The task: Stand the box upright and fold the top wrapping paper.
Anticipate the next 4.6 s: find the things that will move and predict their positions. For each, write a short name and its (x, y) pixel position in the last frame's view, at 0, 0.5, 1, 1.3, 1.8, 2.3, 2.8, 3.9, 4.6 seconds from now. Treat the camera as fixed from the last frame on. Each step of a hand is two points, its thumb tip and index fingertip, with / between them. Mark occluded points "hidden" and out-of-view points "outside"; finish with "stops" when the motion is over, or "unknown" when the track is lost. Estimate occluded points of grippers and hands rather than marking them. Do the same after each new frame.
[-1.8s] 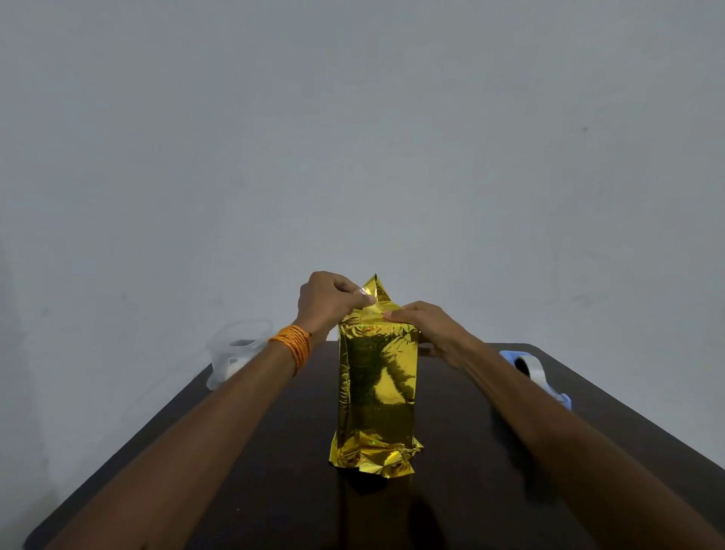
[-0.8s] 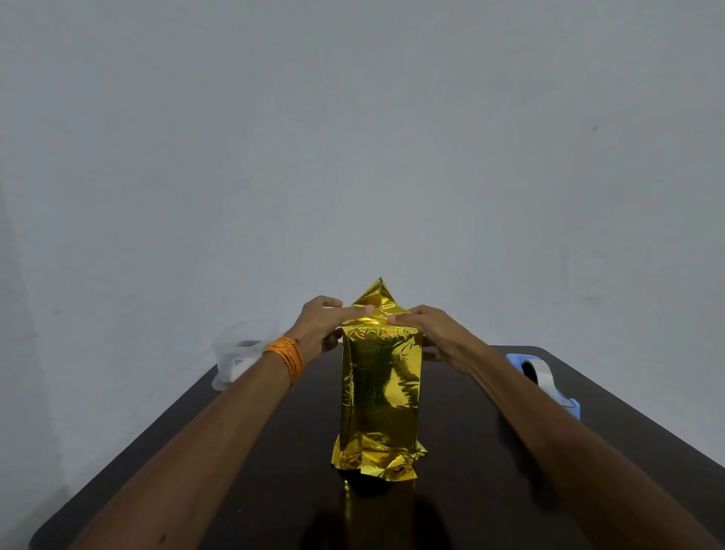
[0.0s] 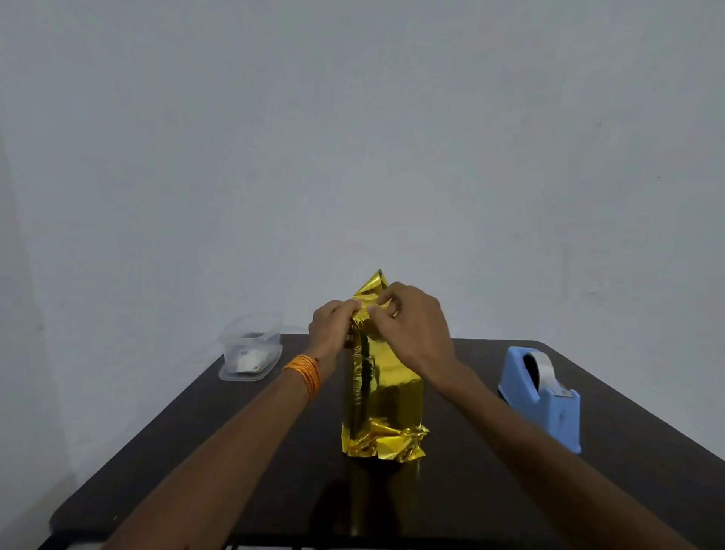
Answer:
box wrapped in gold foil: (384, 380) (384, 376) (386, 370) (394, 369) (396, 368) (404, 374) stops
blue tape dispenser: (540, 397) (540, 397) (540, 397) (540, 397) (540, 397) (540, 397) (540, 397) (591, 402) (567, 400)
left hand: (360, 301)/(361, 313) (355, 295)/(370, 322) (386, 320)/(384, 302) (388, 293)/(392, 297) (393, 280)/(396, 285) (460, 275)/(455, 267) (537, 385)/(524, 366) (566, 412)/(544, 407) (563, 414)/(541, 407)
right hand: (370, 302)/(377, 305) (367, 328)/(401, 305) (418, 331)/(415, 313) (407, 307)/(411, 312) (413, 290)/(408, 296) (470, 283)/(462, 286) (568, 374)/(585, 393) (566, 388)/(573, 389) (570, 421)/(583, 434)

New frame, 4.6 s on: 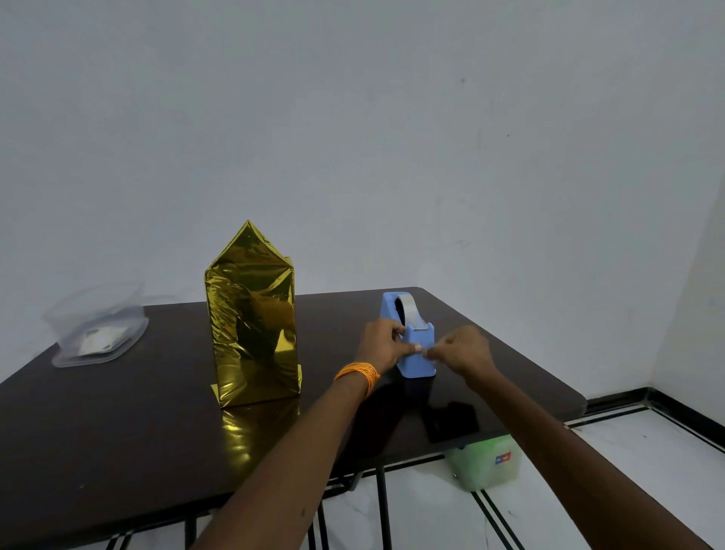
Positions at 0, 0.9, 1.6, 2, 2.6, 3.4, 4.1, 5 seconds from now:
box wrapped in gold foil: (253, 325) (253, 325) (249, 334) (253, 335) (267, 349) stops
blue tape dispenser: (409, 335) (336, 323) stops
left hand: (421, 347)/(405, 344) (234, 180)/(243, 177) (225, 259)/(230, 253) (224, 261)/(239, 255) (287, 288)/(261, 263) (294, 303)/(265, 266) (295, 310)/(268, 263) (284, 296)/(264, 261)
right hand: (426, 352)/(435, 361) (273, 235)/(284, 209) (248, 252)/(262, 215) (253, 263)/(272, 225) (256, 262)/(276, 230) (257, 240)/(251, 232) (252, 259)/(238, 228) (257, 264)/(263, 255)

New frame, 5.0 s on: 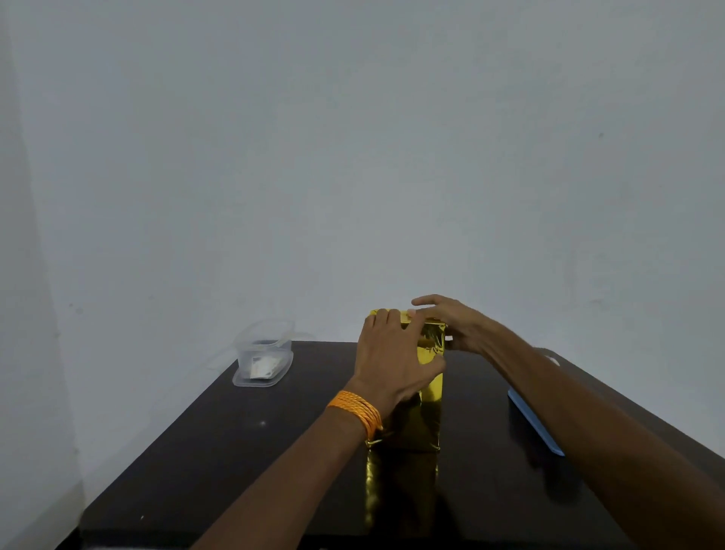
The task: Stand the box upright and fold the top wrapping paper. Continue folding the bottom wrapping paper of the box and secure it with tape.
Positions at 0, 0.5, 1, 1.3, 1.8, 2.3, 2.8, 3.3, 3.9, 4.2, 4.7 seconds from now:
box wrapped in gold foil: (419, 395) (404, 384) (405, 384) (405, 383) (405, 381) (405, 378) (408, 370) (400, 391) (392, 409) (392, 395) (403, 357)
left hand: (441, 348)/(419, 312) (411, 315)/(397, 302) (406, 312)/(400, 304) (390, 309)/(396, 303) (382, 305)/(396, 305) (377, 361)/(374, 358) (378, 352)/(383, 377) (370, 355)/(381, 389) (367, 377)/(368, 398) (350, 352)/(371, 390) (351, 310)/(371, 335)
right hand: (406, 314)/(409, 306) (410, 316)/(413, 314) (408, 313)/(412, 314) (408, 313)/(411, 313) (419, 309)/(417, 314) (440, 369)/(430, 352) (437, 355)/(428, 373) (431, 349)/(421, 381) (438, 427)/(425, 395) (427, 431)/(419, 379) (429, 339)/(442, 370)

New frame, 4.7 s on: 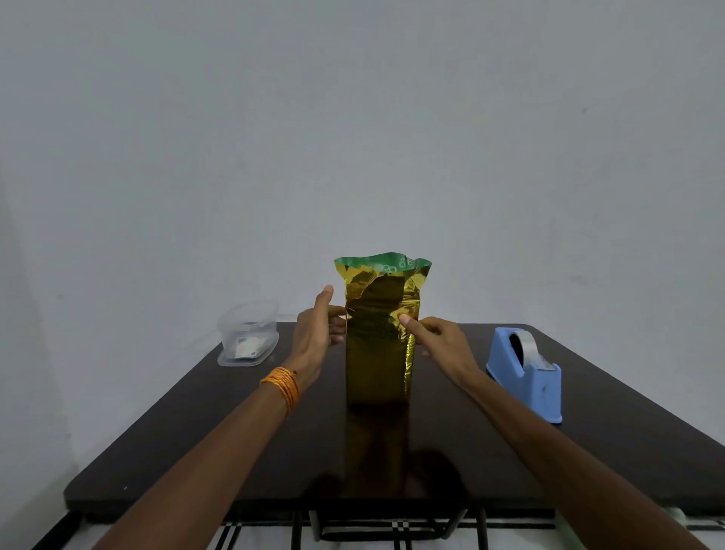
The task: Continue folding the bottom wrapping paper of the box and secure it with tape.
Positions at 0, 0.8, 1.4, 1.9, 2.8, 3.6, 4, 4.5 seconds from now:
blue tape dispenser: (524, 373) (524, 373) (524, 373) (524, 373) (524, 373) (542, 373) (539, 372) (535, 371)
left hand: (327, 289)/(348, 312) (330, 276)/(361, 256) (340, 264)/(344, 263) (349, 261)/(358, 266) (496, 306)/(503, 312) (551, 389)/(529, 382) stops
right hand: (404, 315)/(417, 344) (425, 283)/(403, 251) (419, 266)/(421, 263) (412, 266)/(414, 266) (544, 316)/(541, 324) (536, 353)/(545, 359) (539, 350)/(554, 359) (541, 357)/(558, 361)

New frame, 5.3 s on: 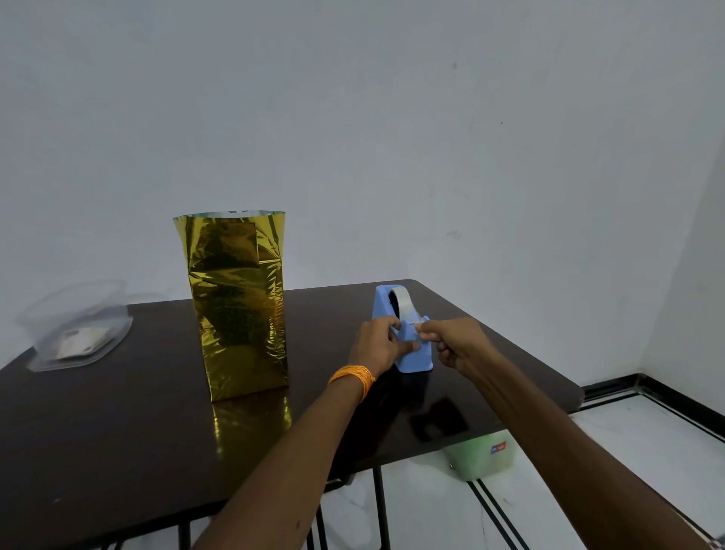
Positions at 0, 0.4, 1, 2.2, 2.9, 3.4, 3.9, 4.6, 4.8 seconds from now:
box wrapped in gold foil: (238, 306) (238, 306) (238, 306) (238, 306) (238, 320) (240, 321) (238, 321) (231, 321) (230, 322)
blue tape dispenser: (403, 328) (403, 328) (401, 328) (375, 332) stops
left hand: (420, 343)/(404, 332) (420, 344)/(404, 333) (413, 341)/(398, 330) (181, 190)/(176, 180) (243, 247)/(251, 246) (244, 256)/(250, 252) (241, 260)/(245, 252) stops
right hand: (419, 332)/(424, 337) (416, 331)/(424, 340) (424, 308)/(427, 319) (266, 225)/(271, 205) (269, 223)/(261, 208) (256, 256)/(260, 215) (259, 258)/(262, 217) (246, 232)/(243, 234) (235, 245)/(222, 219)

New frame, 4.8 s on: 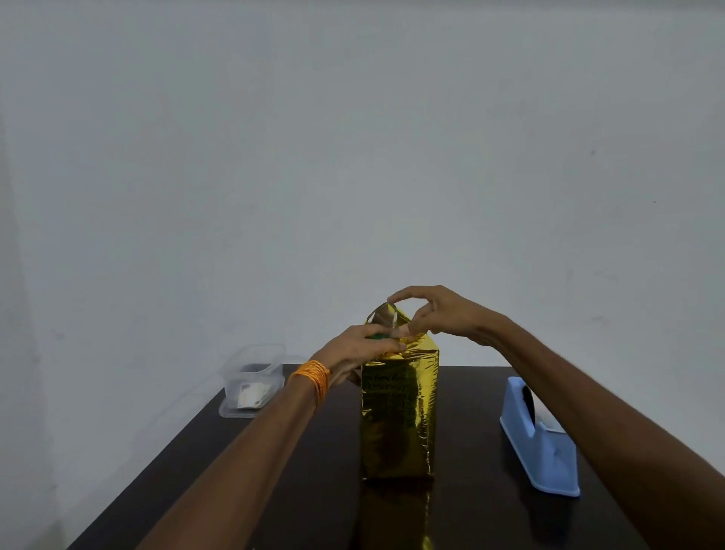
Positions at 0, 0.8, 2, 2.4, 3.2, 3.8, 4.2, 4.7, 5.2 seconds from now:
box wrapped in gold foil: (399, 403) (399, 403) (400, 399) (403, 402) (415, 405) stops
left hand: (405, 344)/(400, 333) (406, 345)/(398, 333) (404, 331)/(403, 330) (390, 335)/(392, 322) (479, 295)/(480, 293) (561, 455)/(538, 438) (559, 453)/(533, 435) (563, 454)/(537, 440) (557, 458)/(533, 437)
right hand: (402, 329)/(390, 305) (402, 340)/(380, 303) (405, 341)/(409, 326) (407, 334)/(411, 328) (498, 334)/(502, 336) (558, 416)/(558, 424) (546, 404)/(553, 413) (555, 423)/(562, 432) (575, 466)/(593, 478)

